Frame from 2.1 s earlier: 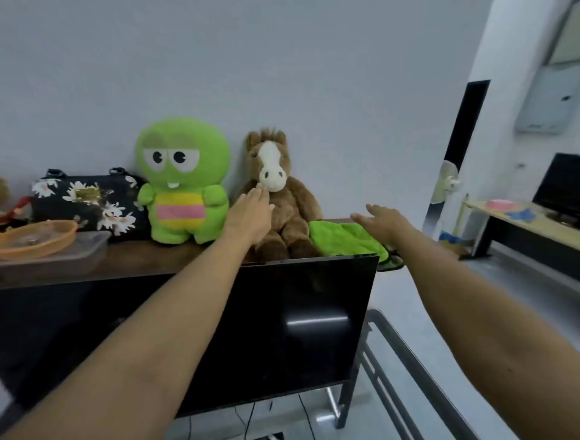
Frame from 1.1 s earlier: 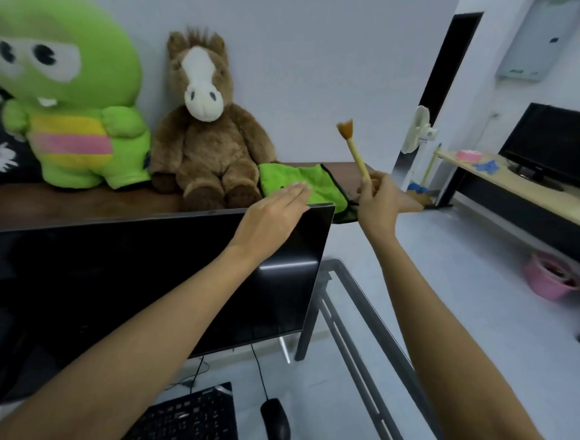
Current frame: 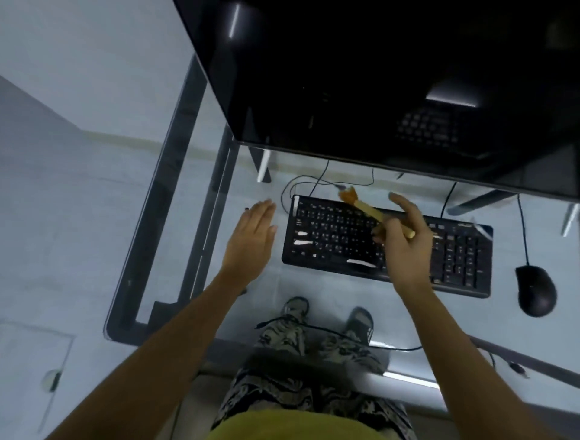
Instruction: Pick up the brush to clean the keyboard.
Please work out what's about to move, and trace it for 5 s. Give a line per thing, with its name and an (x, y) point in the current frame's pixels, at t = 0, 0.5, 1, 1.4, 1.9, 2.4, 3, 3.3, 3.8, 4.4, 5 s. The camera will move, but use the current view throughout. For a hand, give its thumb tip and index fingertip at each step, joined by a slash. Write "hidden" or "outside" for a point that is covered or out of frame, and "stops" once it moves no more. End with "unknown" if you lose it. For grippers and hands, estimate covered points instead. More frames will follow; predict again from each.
small yellow-handled brush: (373, 212) (346, 210) (353, 237) (318, 279) (306, 267) (311, 274) (353, 239) (326, 216) (352, 212) (363, 218) (415, 216)
left hand: (273, 225)/(270, 206) (282, 238)/(274, 212) (280, 238)/(278, 212) (279, 238)/(282, 214) (280, 236)/(282, 213) (280, 237)/(283, 214) (277, 235)/(282, 213) (279, 237)/(283, 213) (279, 237)/(283, 212) (278, 237)/(283, 212) (333, 239)/(336, 219)
right hand: (388, 221)/(382, 204) (361, 212)/(346, 201) (359, 239)/(344, 232) (328, 274)/(313, 273) (310, 268)/(297, 264) (316, 267)/(303, 268) (368, 231)/(349, 230) (337, 214)/(323, 206) (357, 218)/(348, 213) (370, 225)/(357, 219) (429, 229)/(414, 220)

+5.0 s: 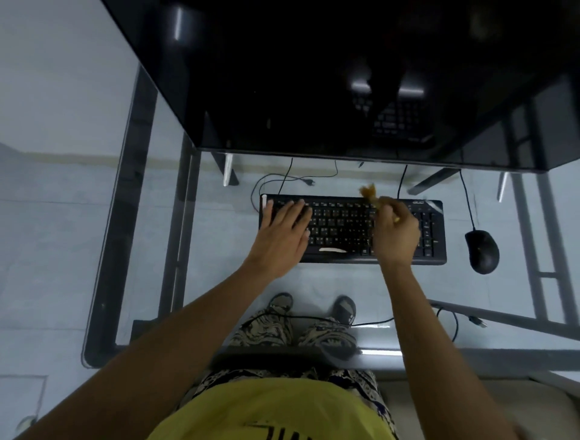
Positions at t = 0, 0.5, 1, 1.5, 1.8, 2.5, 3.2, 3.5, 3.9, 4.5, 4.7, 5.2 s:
small yellow-handled brush: (375, 201) (370, 221) (384, 238) (387, 238) (394, 236) (412, 258) (459, 248) (462, 245) (450, 275) (461, 279) (472, 269) (455, 225)
left hand: (305, 232)/(305, 212) (311, 232)/(311, 210) (315, 234)/(315, 211) (322, 232)/(317, 209) (333, 232)/(329, 211) (360, 243)/(359, 218) (382, 291)/(372, 260) stops
right hand: (388, 211)/(375, 204) (383, 216)/(367, 215) (386, 242)/(388, 259) (396, 253)/(383, 250) (395, 258)/(385, 255) (414, 265)/(411, 275) (460, 268)/(453, 267) (467, 265)/(457, 258) (468, 282)/(452, 277) (467, 278)/(459, 282) (473, 264)/(466, 271) (462, 219)/(451, 225)

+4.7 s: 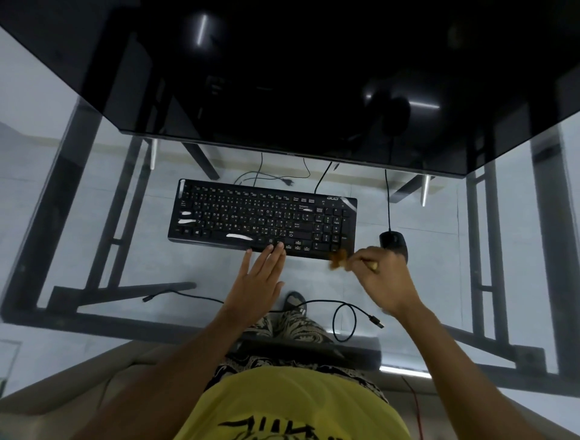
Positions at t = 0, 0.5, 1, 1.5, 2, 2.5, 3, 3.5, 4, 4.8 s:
small yellow-handled brush: (350, 262) (340, 218) (355, 270) (356, 265) (335, 254) (311, 250) (196, 237) (209, 229) (186, 197) (265, 172)
left hand: (281, 281)/(278, 251) (281, 280)/(278, 251) (280, 282)/(278, 253) (281, 283)/(278, 253) (263, 280)/(263, 256) (184, 263)/(177, 238) (157, 260)/(165, 238) (155, 256)/(166, 236) (153, 243)/(165, 234) (178, 214)/(186, 200)
right hand: (354, 258)/(342, 263) (345, 212)/(337, 218) (358, 254)/(353, 268) (362, 256)/(354, 268) (334, 263)/(326, 262) (309, 257)/(300, 258) (193, 241)/(190, 246) (204, 236)/(198, 236) (190, 200)/(184, 200) (259, 188)/(261, 183)

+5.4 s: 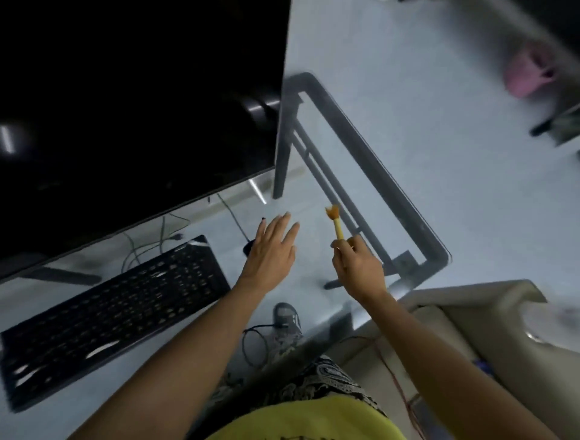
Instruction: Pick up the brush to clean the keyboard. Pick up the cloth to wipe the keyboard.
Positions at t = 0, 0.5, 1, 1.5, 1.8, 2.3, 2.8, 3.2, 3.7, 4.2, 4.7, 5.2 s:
small yellow-handled brush: (338, 228) (354, 235) (356, 257) (356, 257) (356, 257) (356, 257) (356, 257) (356, 257) hidden hidden hidden hidden
green cloth with black trim: hidden hidden outside outside outside hidden outside (49, 348) (80, 346) (52, 356) (17, 353) (10, 377)
left hand: (290, 248)/(292, 225) (317, 250)/(311, 225) (383, 132)/(370, 87) outside outside unknown
right hand: (337, 252)/(338, 247) (348, 263)/(352, 252) (410, 73)/(429, 48) outside outside unknown

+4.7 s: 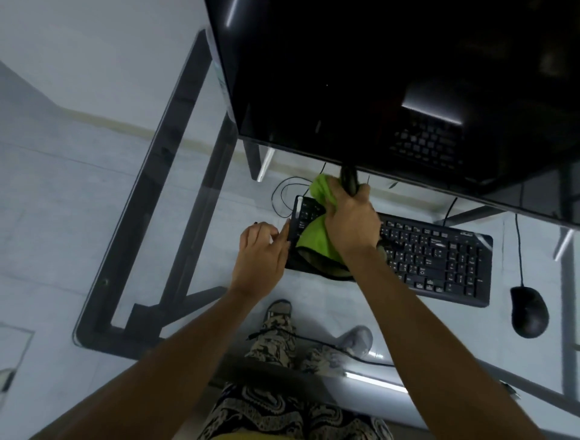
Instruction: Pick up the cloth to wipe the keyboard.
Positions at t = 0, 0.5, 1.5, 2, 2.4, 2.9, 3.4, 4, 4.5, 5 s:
green cloth with black trim: (324, 231) (313, 246) (312, 224) (355, 252) (374, 274) (328, 242) (310, 238) (312, 246) (301, 255) (313, 277)
left hand: (282, 240)/(286, 219) (285, 240)/(286, 222) (284, 242)/(287, 224) (286, 242)/(290, 215) (285, 241)/(290, 216) (285, 243)/(290, 217) (290, 262)/(291, 232) (267, 255)/(264, 224) (255, 254)/(253, 223) (281, 271)/(272, 227)
right hand: (334, 203)/(333, 176) (319, 229)/(307, 212) (319, 204)/(305, 186) (362, 233)/(369, 217) (362, 253)/(372, 244) (331, 214)/(339, 202) (307, 210)/(315, 198) (306, 215)/(314, 203) (293, 229)/(298, 217) (296, 261)/(293, 241)

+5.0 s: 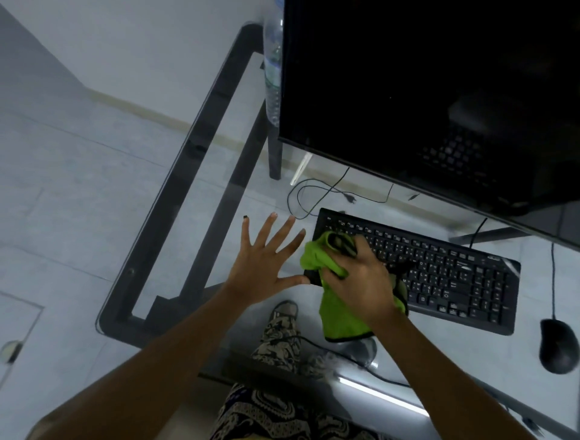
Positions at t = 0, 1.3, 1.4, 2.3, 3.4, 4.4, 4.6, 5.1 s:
green cloth with black trim: (343, 289) (342, 297) (342, 301) (374, 308) (433, 273) (454, 281) (422, 274) (458, 287)
left hand: (307, 278)/(300, 232) (327, 227)/(338, 201) (327, 228)/(339, 202) (326, 227)/(339, 202) (330, 224)/(338, 196) (365, 281)/(365, 251) stops
right hand: (324, 270)/(323, 249) (316, 280)/(311, 266) (315, 285)/(314, 274) (346, 307)/(343, 290) (443, 241)/(455, 253) (469, 256)/(470, 233) (423, 250)/(415, 222) (470, 269)/(466, 240)

